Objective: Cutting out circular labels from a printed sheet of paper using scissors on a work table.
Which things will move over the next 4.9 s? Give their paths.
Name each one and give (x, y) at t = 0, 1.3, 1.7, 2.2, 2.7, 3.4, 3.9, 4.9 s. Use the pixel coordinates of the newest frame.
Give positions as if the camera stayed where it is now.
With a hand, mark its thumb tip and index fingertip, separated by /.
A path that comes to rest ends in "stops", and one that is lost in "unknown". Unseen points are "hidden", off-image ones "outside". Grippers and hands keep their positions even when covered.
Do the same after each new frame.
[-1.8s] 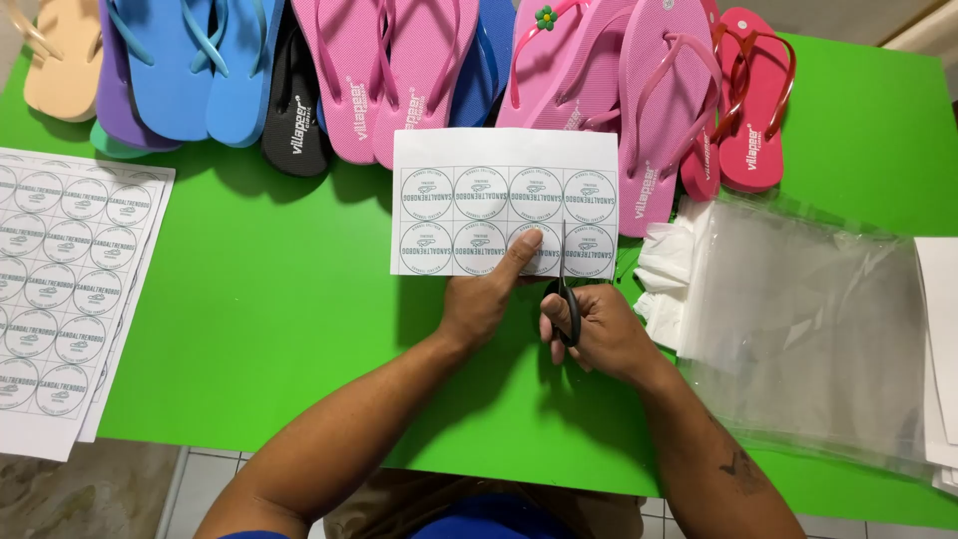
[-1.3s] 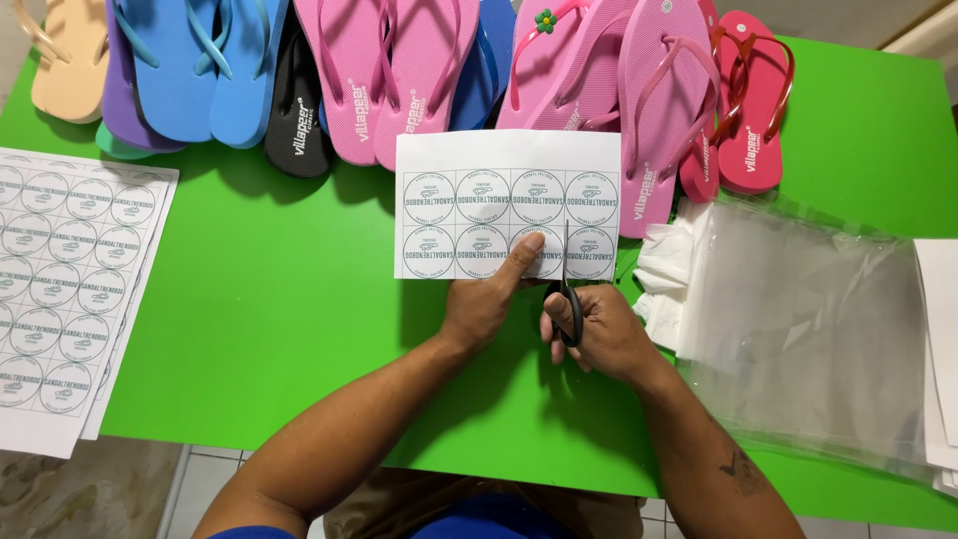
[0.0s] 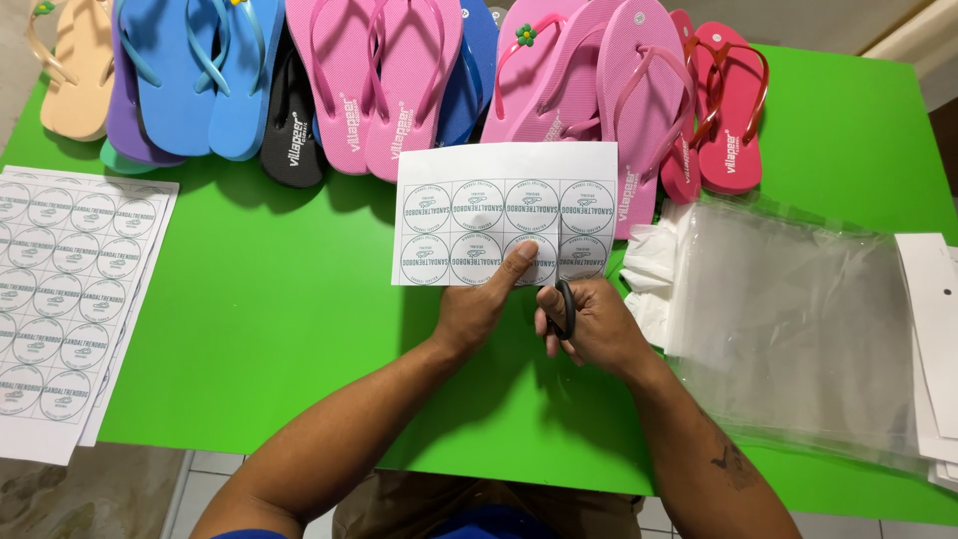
black-handled scissors: (561, 290) (561, 289) (563, 286) (564, 284) (560, 287) (578, 289) (573, 291) (589, 281)
small printed sheet of round labels: (504, 214) (503, 214) (507, 212) (502, 216) (460, 190) (510, 217) (502, 219) (517, 227)
left hand: (529, 245)/(513, 220) (529, 245)/(514, 221) (522, 244)/(507, 229) (527, 245)/(515, 225) (492, 230)/(496, 248) (532, 260)/(523, 228) (518, 253)/(511, 231) (547, 276)/(547, 255)
right hand: (537, 285)/(540, 333) (536, 285)/(542, 333) (536, 283)/(542, 330) (555, 270)/(542, 334) (554, 290)/(551, 347) (564, 284)/(562, 330) (568, 296)/(540, 333) (571, 262)/(573, 329)

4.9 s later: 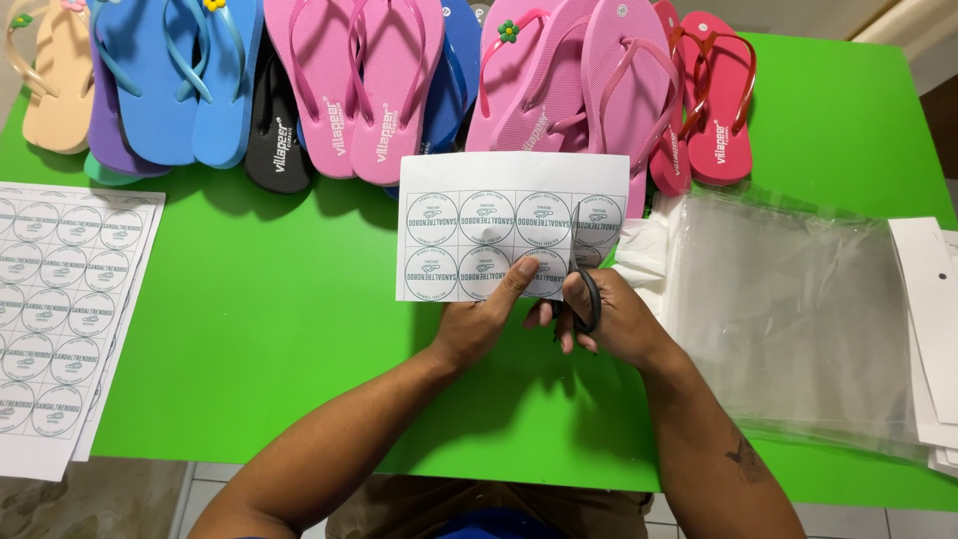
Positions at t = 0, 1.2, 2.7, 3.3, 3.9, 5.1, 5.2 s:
black-handled scissors: (578, 279) (574, 275) (578, 273) (582, 269) (582, 269) (589, 263) (590, 263)
left hand: (537, 275)/(537, 253) (527, 261)/(525, 230) (533, 270)/(526, 237) (540, 273)/(533, 243) (536, 272)/(529, 243) (548, 278)/(546, 243) (548, 279)/(546, 244)
right hand: (558, 260)/(563, 328) (550, 267)/(550, 323) (553, 267)/(548, 314) (559, 263)/(554, 310) (559, 266)/(561, 314) (567, 259)/(581, 320) (567, 262)/(582, 319)

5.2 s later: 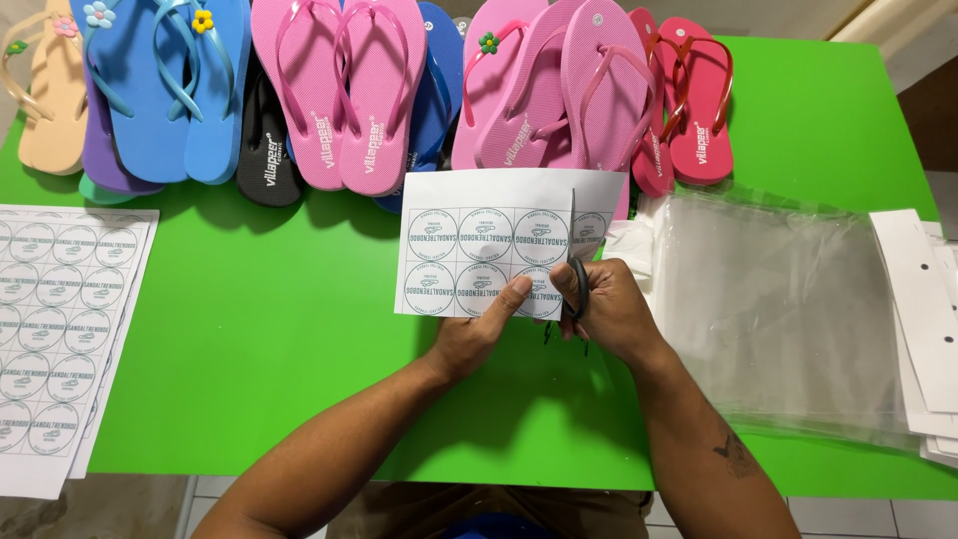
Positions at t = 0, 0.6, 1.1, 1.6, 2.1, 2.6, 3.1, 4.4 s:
black-handled scissors: (575, 265) (582, 259) (585, 254) (670, 233) (641, 237) (618, 236) (664, 227) (552, 277)
small printed sheet of round labels: (503, 243) (496, 248) (494, 249) (366, 252) (319, 291) stops
paper strip with two round labels: hidden (602, 217) (607, 218) (567, 241) (566, 237) (567, 225) (565, 245) (455, 219)
left hand: (535, 282)/(532, 248) (539, 287)/(547, 262) (538, 283)/(542, 263) (394, 244)/(445, 235) (539, 284)/(528, 270) (532, 279)/(510, 243) (527, 284)/(519, 280) (474, 228)/(479, 240)
right hand: (553, 265)/(570, 321) (561, 255)/(573, 315) (565, 245)/(573, 313) (694, 221)/(611, 232) (604, 225)/(641, 224) (578, 237)/(619, 223) (606, 217)/(645, 213) (548, 269)/(516, 305)

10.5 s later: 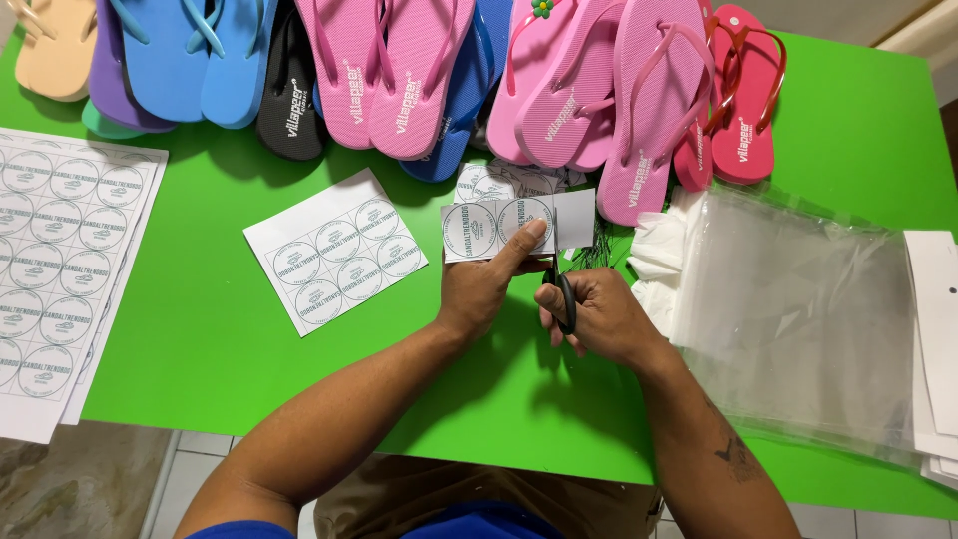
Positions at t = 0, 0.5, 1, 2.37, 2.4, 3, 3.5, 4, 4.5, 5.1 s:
black-handled scissors: (558, 280) (559, 280) (557, 279) (563, 276) (563, 276) (567, 276) (566, 275) (613, 242) (638, 247) (676, 241)
paper strip with two round labels: (510, 226) (511, 226) (510, 226) (515, 230) (515, 230) (517, 234) (517, 233) (502, 232) (510, 234) (554, 213)
left hand: (544, 221)/(529, 202) (543, 222)/(527, 203) (543, 220)/(527, 204) (548, 223)/(526, 199) (548, 223)/(526, 199) (546, 232)/(526, 207) (542, 230)/(524, 207) (550, 226)/(524, 196) (552, 233)/(527, 210) (540, 219)/(532, 228)
right hand: (534, 283)/(544, 325) (531, 284)/(545, 326) (530, 284)/(546, 327) (536, 282)/(550, 325) (536, 283)/(550, 326) (539, 279)/(551, 321) (540, 280)/(551, 323) (619, 227)/(570, 271) (564, 252)/(592, 234) (608, 229)/(642, 221)

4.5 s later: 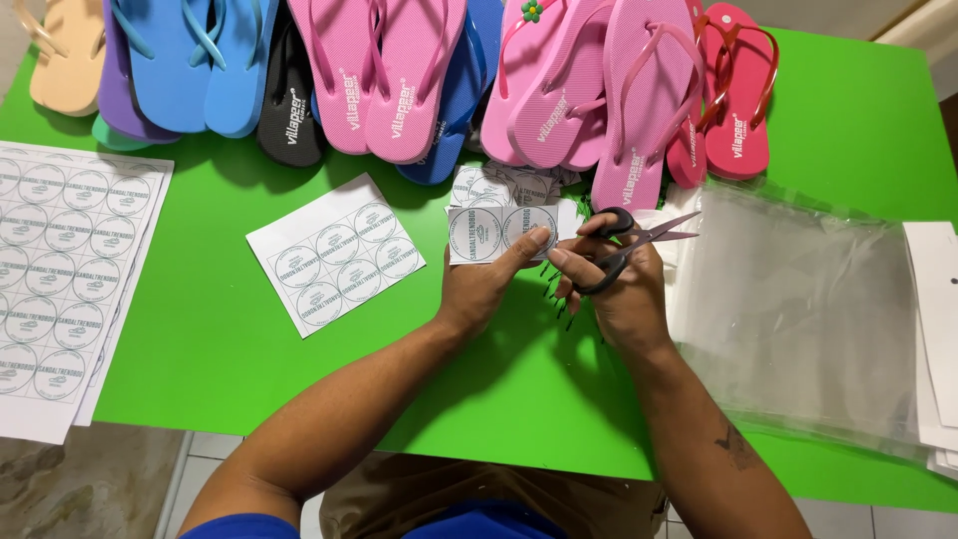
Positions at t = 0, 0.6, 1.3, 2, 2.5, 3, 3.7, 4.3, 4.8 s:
black-handled scissors: (629, 243) (666, 236) (544, 293) (550, 288) (550, 287) (550, 285) (547, 282) stops
paper strip with two round labels: (503, 234) (545, 211) (503, 179) (542, 208) (542, 207) (543, 208) (537, 205) stops
left hand: (543, 231)/(519, 210) (531, 218)/(524, 227) (489, 192)/(484, 202) (527, 218)/(520, 232) (528, 219)/(520, 231) (529, 219)/(522, 231) (529, 214)/(519, 229) (527, 213)/(518, 227) (514, 207)/(509, 219)
right hand: (555, 249)/(583, 231) (598, 226)/(632, 217) (528, 290)/(532, 338) (528, 284)/(534, 332) (529, 283)/(533, 330) (527, 281)/(531, 332) (525, 280)/(536, 329) (524, 285)/(537, 333) (517, 289)/(538, 334)

